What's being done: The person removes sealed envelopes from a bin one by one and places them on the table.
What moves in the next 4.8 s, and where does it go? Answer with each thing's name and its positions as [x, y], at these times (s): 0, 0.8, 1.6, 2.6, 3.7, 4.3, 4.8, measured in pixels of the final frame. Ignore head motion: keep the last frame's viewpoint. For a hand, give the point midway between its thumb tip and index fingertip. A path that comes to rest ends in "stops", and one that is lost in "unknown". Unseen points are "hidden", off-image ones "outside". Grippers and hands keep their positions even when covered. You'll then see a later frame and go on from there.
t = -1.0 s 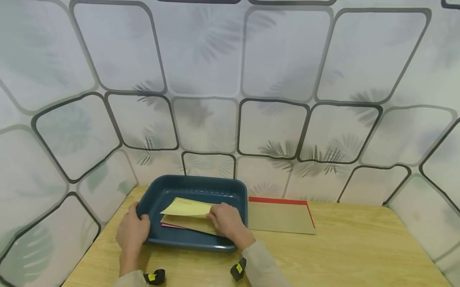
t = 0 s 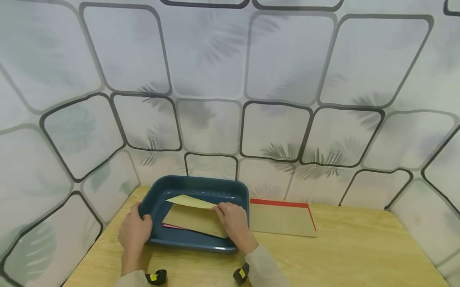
yellow envelope: [195, 203] [204, 202] [199, 209] [203, 202] [224, 199] [232, 203] [237, 208]
right hand: [214, 210] [226, 198] [222, 202] [226, 196] [250, 200] [259, 201] [265, 207]

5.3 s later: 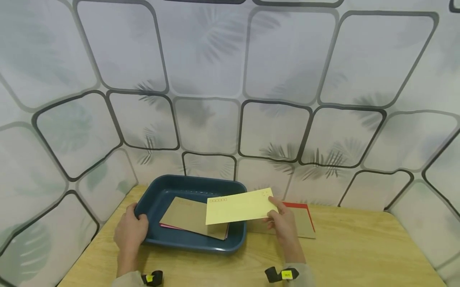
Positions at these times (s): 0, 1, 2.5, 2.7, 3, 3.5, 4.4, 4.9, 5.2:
yellow envelope: [241, 206] [247, 211] [278, 225] [279, 229] [287, 229] [280, 228] stops
right hand: [268, 205] [275, 212] [307, 232] [308, 233] [314, 232] [304, 231] [308, 229] stops

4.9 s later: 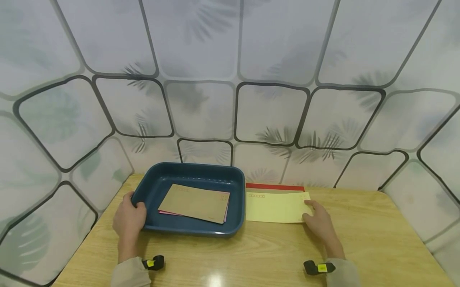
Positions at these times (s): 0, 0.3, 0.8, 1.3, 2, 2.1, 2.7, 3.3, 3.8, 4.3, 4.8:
right hand: [305, 209] [304, 209] [304, 209] [304, 212] [307, 213] [308, 213] [308, 214] [309, 210] [306, 205] [280, 199] [246, 194]

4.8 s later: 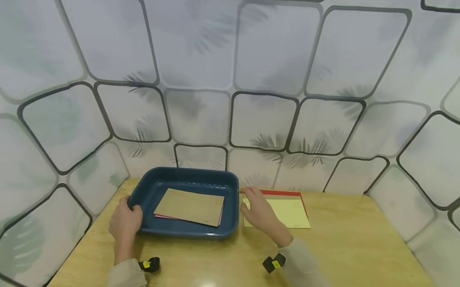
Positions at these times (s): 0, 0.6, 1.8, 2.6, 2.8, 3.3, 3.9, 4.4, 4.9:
brown paper envelope: [190, 206] [190, 206] [189, 207] [188, 206] [189, 207] [188, 206] [191, 200] [201, 196] [209, 191]
left hand: [130, 201] [123, 202] [127, 209] stops
right hand: [240, 197] [207, 207] [196, 210] [197, 208] [197, 208] [197, 206] [203, 197] [210, 194] [220, 190]

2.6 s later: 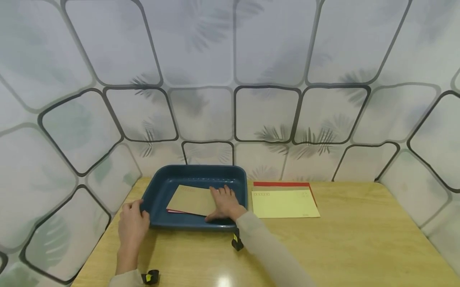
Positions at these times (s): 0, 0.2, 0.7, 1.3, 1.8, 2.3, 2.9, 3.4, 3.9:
brown paper envelope: [199, 201] [199, 201] [199, 201] [201, 195] [210, 191] [217, 185] [234, 187] [262, 190] [277, 199]
right hand: [208, 202] [207, 202] [207, 200] [212, 191] [219, 188] [228, 183] [247, 185] [275, 190] [290, 202]

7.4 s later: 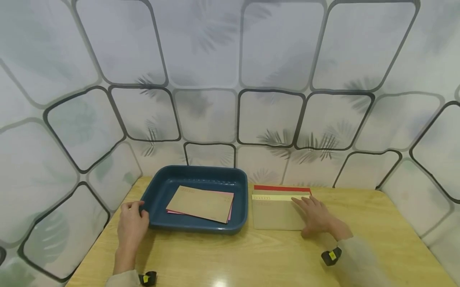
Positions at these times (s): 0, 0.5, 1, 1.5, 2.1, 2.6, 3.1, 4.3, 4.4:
left hand: [143, 207] [143, 207] [142, 205] [138, 204] [145, 193] [142, 195] [143, 201] [133, 208] [133, 208]
right hand: [297, 216] [296, 218] [292, 211] [286, 199] [289, 196] [284, 197] [282, 201] [230, 198] [227, 197]

